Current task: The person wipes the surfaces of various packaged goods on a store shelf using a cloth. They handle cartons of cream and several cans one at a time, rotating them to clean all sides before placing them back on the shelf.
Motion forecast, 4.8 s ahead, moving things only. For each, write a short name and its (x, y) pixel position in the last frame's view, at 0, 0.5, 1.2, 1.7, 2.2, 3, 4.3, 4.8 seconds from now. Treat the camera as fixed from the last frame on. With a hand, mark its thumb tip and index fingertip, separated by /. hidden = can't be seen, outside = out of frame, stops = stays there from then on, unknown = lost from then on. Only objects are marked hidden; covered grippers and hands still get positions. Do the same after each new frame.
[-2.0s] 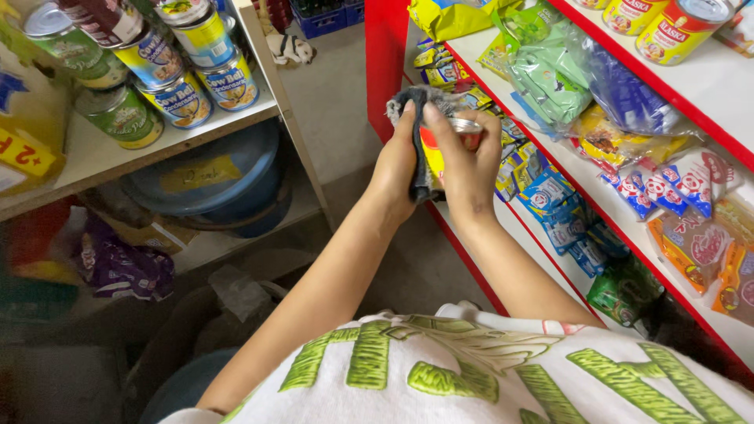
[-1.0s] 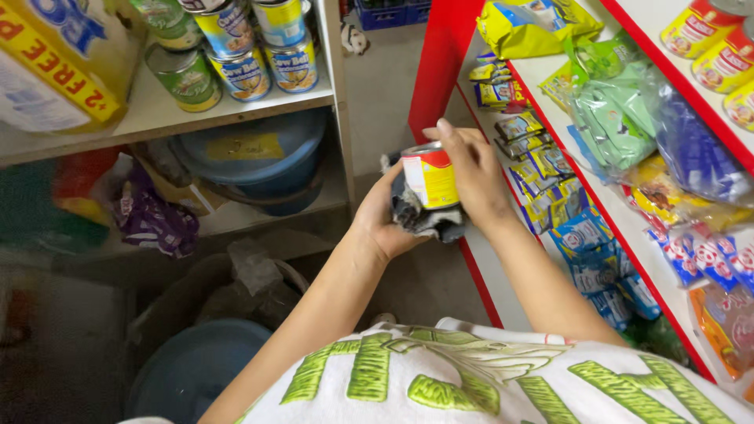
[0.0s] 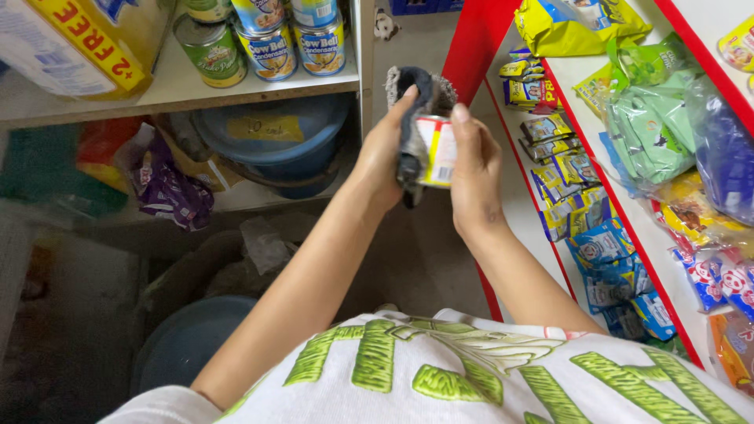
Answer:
gray and dark cleaning cloth: (412, 118) (469, 144) (428, 203) (493, 127) (389, 138) (358, 174) (396, 168) (398, 152)
small red and yellow Alaska can: (437, 151) (496, 153) (455, 163) (436, 161) (414, 158) (382, 157) (419, 125) (495, 145)
left hand: (417, 93)/(447, 116) (464, 113)/(461, 117) (418, 136)/(452, 147) (484, 158)/(483, 99) (384, 97)/(414, 113) (354, 113)/(388, 124) (411, 120)/(433, 115) (403, 120)/(396, 138)
right hand: (466, 117)/(443, 130) (513, 123)/(483, 126) (481, 139)/(468, 142) (491, 139)/(463, 118) (408, 131)/(411, 121) (399, 119)/(403, 120) (383, 138)/(437, 85) (445, 164)/(506, 104)

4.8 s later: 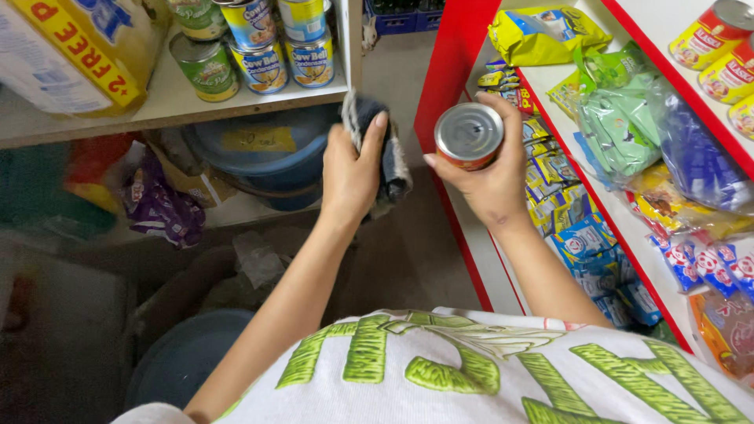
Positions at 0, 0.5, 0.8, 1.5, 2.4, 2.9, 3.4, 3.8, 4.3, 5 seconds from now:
gray and dark cleaning cloth: (383, 153) (510, 127) (546, 191) (579, 239) outside outside (727, 212) outside outside outside
small red and yellow Alaska can: (469, 137) (506, 161) (525, 164) (633, 185) outside outside outside outside stops
left hand: (385, 123)/(380, 141) (494, 140)/(503, 116) (526, 198)/(537, 176) (625, 226)/(599, 179) outside outside outside outside outside outside
right hand: (426, 160)/(477, 102) (468, 173)/(504, 127) (508, 181)/(531, 150) (674, 174)/(682, 153) outside outside outside outside outside outside

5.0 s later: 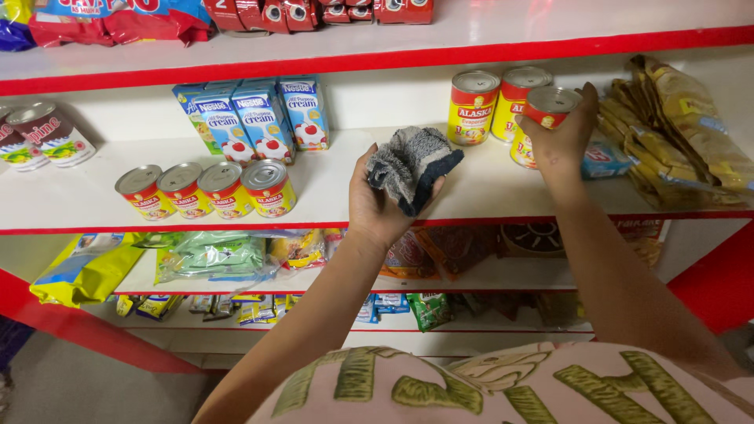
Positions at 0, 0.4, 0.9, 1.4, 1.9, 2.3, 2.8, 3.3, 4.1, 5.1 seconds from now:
gray and dark cleaning cloth: (412, 165) (412, 166) (360, 177) (228, 251) (140, 363) outside outside outside outside outside
large red and yellow Alaska can: (543, 125) (542, 129) (427, 159) (265, 228) (134, 335) outside outside outside outside hidden
left hand: (373, 145)/(410, 136) (377, 145)/(409, 138) (354, 165)/(360, 155) (222, 269)/(215, 243) (124, 391)/(119, 363) outside outside outside outside outside
right hand: (521, 120)/(585, 86) (517, 124)/(561, 102) (407, 177)/(435, 116) (263, 264)/(260, 189) (143, 403)/(110, 353) outside outside outside outside outside

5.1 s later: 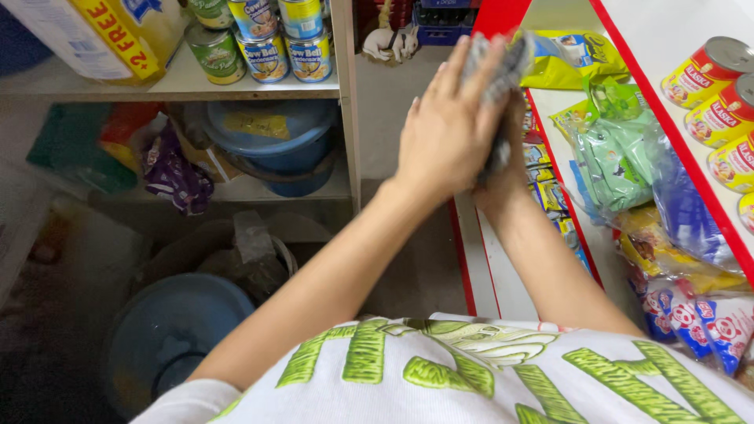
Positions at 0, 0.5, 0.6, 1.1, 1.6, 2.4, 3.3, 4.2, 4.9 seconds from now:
gray and dark cleaning cloth: (501, 77) (503, 124) (504, 111) (424, 156) (407, 194) (469, 130) (438, 113) (399, 216) (462, 146)
large red and yellow Alaska can: hidden hidden hidden (474, 134) (459, 128) (457, 179) (444, 165) (447, 167) hidden
left hand: (493, 107)/(492, 59) (500, 171)/(505, 113) (505, 144)/(509, 83) (431, 119)/(462, 137) (412, 132)/(442, 146) (483, 102)/(490, 98) (441, 86)/(457, 103) (404, 164)/(418, 184) (495, 199)/(508, 158)
right hand: (525, 91)/(479, 68) (523, 102)/(490, 81) (512, 113)/(484, 84) (530, 87)/(493, 89) (535, 99)/(453, 99) (516, 127)/(471, 114) (498, 115)/(463, 104) (500, 144)/(446, 136) (500, 128)/(441, 111)

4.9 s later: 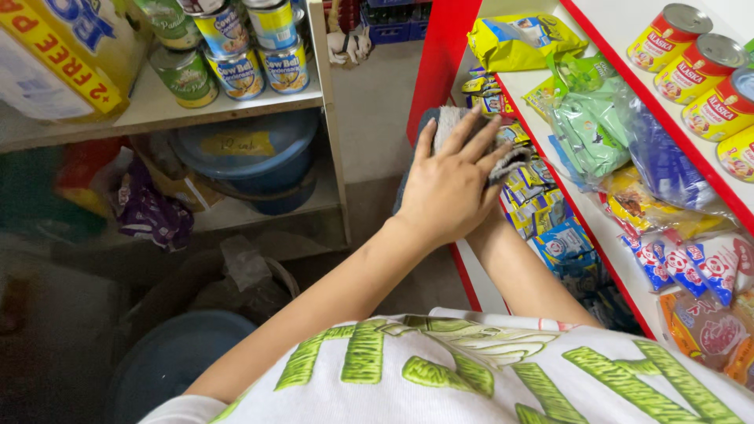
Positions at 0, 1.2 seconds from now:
left hand: (502, 182)/(507, 140) (442, 152)/(438, 124)
right hand: (497, 112)/(431, 104) (486, 121)/(456, 113)

